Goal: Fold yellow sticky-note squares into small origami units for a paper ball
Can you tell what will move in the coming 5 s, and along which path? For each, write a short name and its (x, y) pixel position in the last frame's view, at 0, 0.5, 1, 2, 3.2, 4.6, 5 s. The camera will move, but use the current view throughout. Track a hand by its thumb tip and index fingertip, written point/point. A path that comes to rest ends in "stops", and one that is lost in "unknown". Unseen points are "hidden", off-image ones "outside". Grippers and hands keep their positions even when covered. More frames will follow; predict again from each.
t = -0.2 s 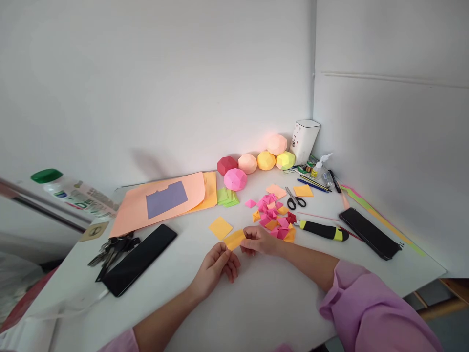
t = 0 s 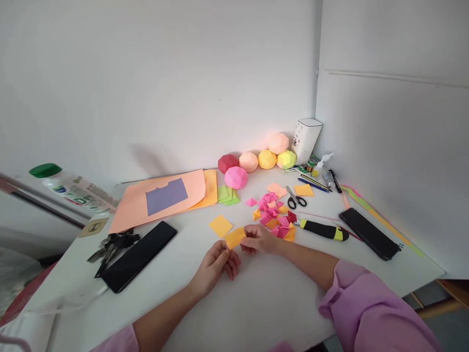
right hand: (240, 242)/(243, 244) (239, 247)/(242, 247) (241, 246)/(242, 248) (238, 253)/(241, 249) (238, 250)/(242, 252) (236, 245)/(240, 247) (235, 245)/(240, 247)

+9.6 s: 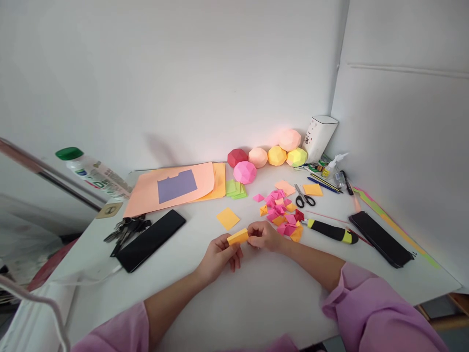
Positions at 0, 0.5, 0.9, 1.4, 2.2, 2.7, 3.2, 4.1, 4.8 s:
yellow sticky-note square: (238, 237) (239, 237) (242, 233) (239, 229) (239, 226) (238, 231) (245, 236) (244, 245) (240, 242)
left hand: (242, 241)/(236, 247) (242, 242)/(240, 247) (240, 241)/(232, 246) (237, 238)/(230, 244) (232, 234)/(228, 241) (236, 233)/(227, 235) (240, 239)/(245, 240) (241, 249)/(247, 237) (240, 245)/(245, 236)
right hand: (250, 240)/(252, 240) (243, 245)/(246, 246) (245, 239)/(250, 241) (247, 231)/(252, 234) (249, 227)/(253, 232) (248, 241)/(245, 230) (245, 238)/(247, 240) (248, 246)/(255, 246) (245, 244)/(246, 240)

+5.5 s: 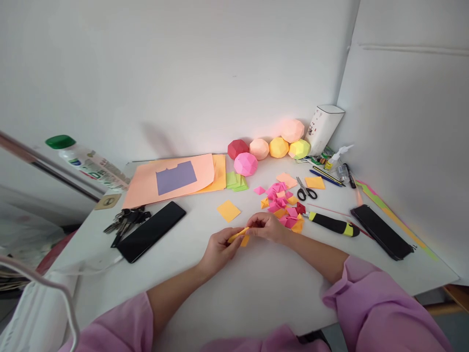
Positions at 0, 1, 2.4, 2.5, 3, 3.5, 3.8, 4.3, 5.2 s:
left hand: (242, 235)/(247, 230) (243, 236)/(247, 238) (242, 231)/(240, 229) (242, 231)/(240, 230) (240, 230)/(237, 234) (238, 230)/(235, 237) (238, 229)/(235, 234) (233, 226)/(232, 234) (243, 235)/(239, 239)
right hand: (247, 233)/(248, 229) (248, 227)/(249, 231) (245, 230)/(243, 233) (245, 231)/(243, 233) (245, 230)/(244, 233) (246, 230)/(244, 233) (245, 230)/(243, 233) (246, 230)/(244, 233) (245, 235)/(242, 238)

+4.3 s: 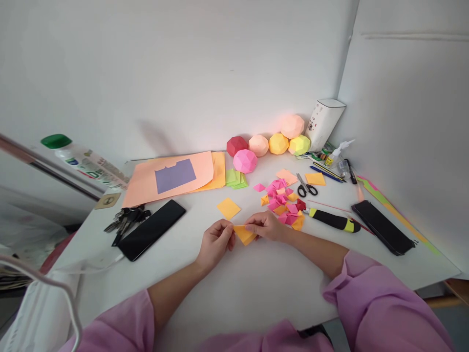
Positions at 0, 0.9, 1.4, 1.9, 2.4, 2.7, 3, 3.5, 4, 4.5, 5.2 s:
left hand: (233, 224)/(233, 232) (243, 232)/(239, 236) (234, 228)/(233, 233) (242, 232)/(240, 235) (243, 235)/(241, 239) (240, 231)/(237, 237) (238, 229)/(234, 234) (237, 228)/(233, 232) (230, 221)/(229, 228) (236, 223)/(228, 221) (237, 225)/(233, 221)
right hand: (246, 227)/(244, 230) (245, 232)/(243, 236) (245, 228)/(245, 232) (246, 232)/(246, 235) (248, 235)/(247, 236) (251, 232)/(253, 232) (252, 226)/(254, 226) (246, 228)/(250, 230) (249, 223)/(254, 225) (248, 223)/(251, 224) (247, 221)/(248, 222)

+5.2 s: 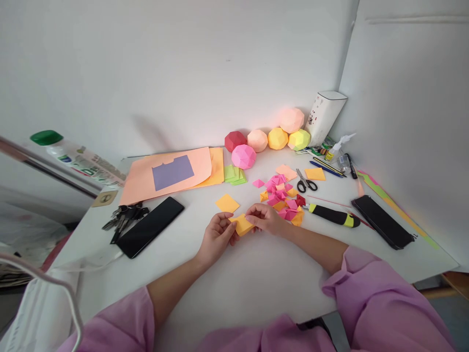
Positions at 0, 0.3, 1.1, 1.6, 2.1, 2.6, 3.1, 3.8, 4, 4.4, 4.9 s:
left hand: (236, 221)/(232, 217) (235, 222)/(234, 218) (238, 230)/(239, 219) (239, 228)/(242, 216) (240, 229)/(247, 224) (240, 227)/(245, 219) (241, 228)/(246, 221) (241, 229)/(246, 226) stops
right hand: (246, 218)/(248, 219) (245, 221)/(243, 215) (245, 228)/(249, 226) stops

